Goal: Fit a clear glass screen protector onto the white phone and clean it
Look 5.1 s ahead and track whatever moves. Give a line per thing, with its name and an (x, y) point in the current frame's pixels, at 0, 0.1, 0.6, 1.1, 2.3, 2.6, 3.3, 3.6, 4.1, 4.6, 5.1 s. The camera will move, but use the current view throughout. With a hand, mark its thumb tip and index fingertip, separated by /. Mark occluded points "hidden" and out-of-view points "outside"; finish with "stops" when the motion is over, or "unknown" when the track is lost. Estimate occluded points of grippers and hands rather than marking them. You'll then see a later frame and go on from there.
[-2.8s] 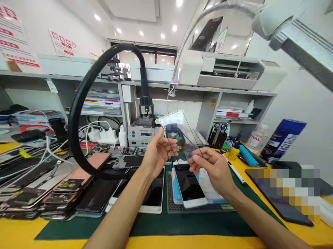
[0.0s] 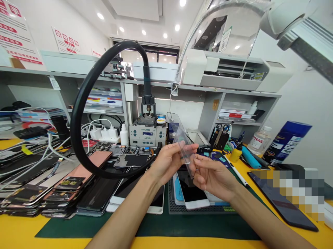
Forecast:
clear glass screen protector with black rim: (183, 145) (187, 148) (198, 147) (200, 147) (198, 146) (198, 147) (199, 147) (199, 147) (201, 147) (202, 146) (207, 145)
clear plastic backing film: (182, 145) (185, 146) (189, 142) (190, 149) (190, 149) (190, 149) (185, 146) (182, 145) (171, 141) (147, 136) (132, 159)
left hand: (185, 143)/(190, 149) (185, 143)/(189, 150) (188, 144)/(189, 151) (185, 143)/(185, 151) (181, 148)/(182, 157) (180, 148)/(180, 156) (168, 145)/(168, 156) (163, 144)/(162, 153) (152, 140)/(151, 148) (143, 134)/(142, 142) (137, 149)/(134, 154)
right hand: (195, 161)/(194, 162) (197, 160)/(195, 160) (192, 160)/(179, 168) (212, 141)/(198, 147) (206, 144)/(203, 143) (206, 144)/(204, 143) (208, 144)/(205, 143) (209, 143)/(206, 143) (211, 142)/(209, 142) (211, 141)/(210, 142) (214, 140)/(213, 141)

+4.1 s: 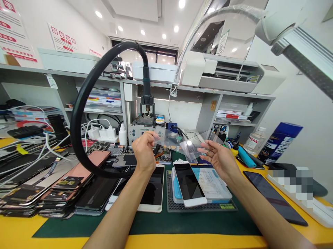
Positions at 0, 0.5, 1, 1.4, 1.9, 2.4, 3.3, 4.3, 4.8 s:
clear glass screen protector with black rim: (199, 147) (200, 146) (205, 145) (208, 149) (201, 145) (169, 133) (157, 131) (184, 142) (191, 141)
clear plastic backing film: (170, 140) (148, 136) (134, 160) stops
white phone with black screen: (189, 183) (189, 183) (189, 183) (189, 183) (189, 183) (191, 182) (191, 184) (202, 179) (202, 179)
left hand: (152, 139)/(151, 147) (143, 133)/(142, 141) (137, 149)/(133, 153) (171, 146)/(159, 138) (205, 160)/(189, 137) (173, 135)/(169, 132) (142, 132)/(172, 135) (182, 150)/(189, 143) (186, 149)/(184, 153)
right hand: (209, 142)/(207, 141) (209, 141)/(208, 142) (212, 140)/(211, 141) (208, 141)/(207, 144) (208, 141)/(207, 144) (189, 160)/(191, 150) (203, 209)/(185, 170) (194, 152)/(191, 159) (199, 153)/(195, 158)

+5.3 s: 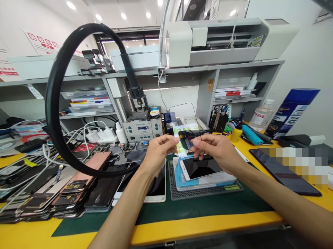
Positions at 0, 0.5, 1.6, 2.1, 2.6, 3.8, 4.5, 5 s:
clear glass screen protector with black rim: (185, 129) (185, 129) (179, 128) (179, 125) (179, 123) (181, 126) stops
left hand: (180, 139)/(179, 143) (183, 140)/(178, 145) (180, 136)/(179, 139) (180, 137)/(178, 141) (181, 137)/(180, 139) (176, 134)/(173, 135) (164, 129)/(170, 135) (163, 130)/(170, 134)
right hand: (194, 141)/(192, 147) (194, 143)/(192, 148) (194, 160)/(192, 162) (193, 158)/(190, 162) (197, 150)/(196, 157) (194, 155)/(195, 158) (198, 154)/(196, 157) (196, 152)/(197, 158)

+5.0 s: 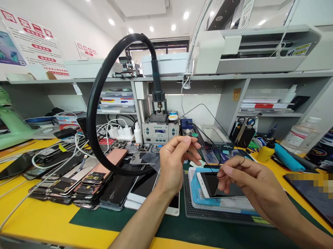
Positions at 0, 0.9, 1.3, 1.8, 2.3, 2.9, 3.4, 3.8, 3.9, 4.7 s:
clear glass screen protector with black rim: (209, 136) (208, 137) (208, 140) (217, 145) (227, 135) (236, 138) (236, 138) (238, 138) stops
left hand: (189, 138)/(196, 143) (190, 135)/(199, 143) (195, 138)/(199, 143) (192, 146)/(194, 153) (211, 150)/(213, 155) (219, 156)/(220, 165) (220, 157)/(220, 165) (223, 158)/(223, 168) (222, 158)/(223, 167) (222, 157)/(221, 164)
right hand: (224, 167)/(223, 174) (232, 164)/(234, 177) (236, 162)/(241, 175) (250, 146)/(257, 162) (234, 162)/(224, 156) (229, 163)/(226, 163) (228, 163)/(228, 164) (226, 164)/(228, 164) (228, 161)/(229, 166) (232, 160)/(229, 165)

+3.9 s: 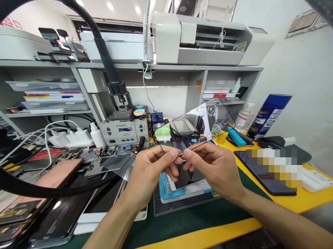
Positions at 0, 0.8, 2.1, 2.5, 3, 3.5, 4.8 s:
clear glass screen protector with black rim: (194, 128) (194, 127) (189, 129) (189, 130) (198, 123) (198, 121) (194, 131)
left hand: (179, 151)/(181, 160) (179, 150)/(180, 157) (179, 150)/(171, 150) (177, 149)/(171, 155) (161, 142)/(164, 141) (164, 143)/(164, 140) (170, 153)/(157, 122)
right hand: (185, 153)/(187, 157) (188, 151)/(187, 156) (196, 146)/(192, 150) (197, 145)/(193, 149) (204, 139)/(198, 142) (202, 141)/(197, 145) (198, 145)/(194, 149)

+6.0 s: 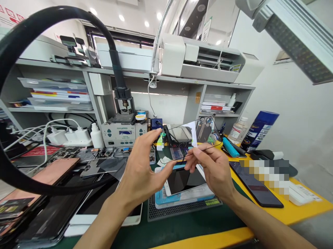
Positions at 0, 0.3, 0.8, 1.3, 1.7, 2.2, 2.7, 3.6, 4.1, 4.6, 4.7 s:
clear glass screen protector with black rim: (188, 140) (190, 139) (192, 139) (191, 139) (192, 139) (191, 142) (189, 146) (188, 148) (187, 144) (190, 140) (190, 141)
left hand: (171, 160)/(165, 131) (172, 162)/(169, 135) (174, 162)/(169, 135) (173, 164)/(168, 135) (174, 164)/(165, 134) (176, 163)/(162, 134) (173, 158)/(161, 136) (172, 156)/(163, 139) (168, 150)/(163, 140) (165, 149)/(159, 137) (167, 151)/(159, 136)
right hand: (195, 150)/(189, 155) (182, 157)/(183, 163) (183, 155)/(183, 160) (190, 151)/(186, 157) (184, 156)/(186, 156) (190, 151)/(185, 156) (191, 149)/(187, 158) (190, 149)/(185, 159) (199, 143)/(198, 153) (208, 139)/(216, 131) (207, 138)/(213, 128)

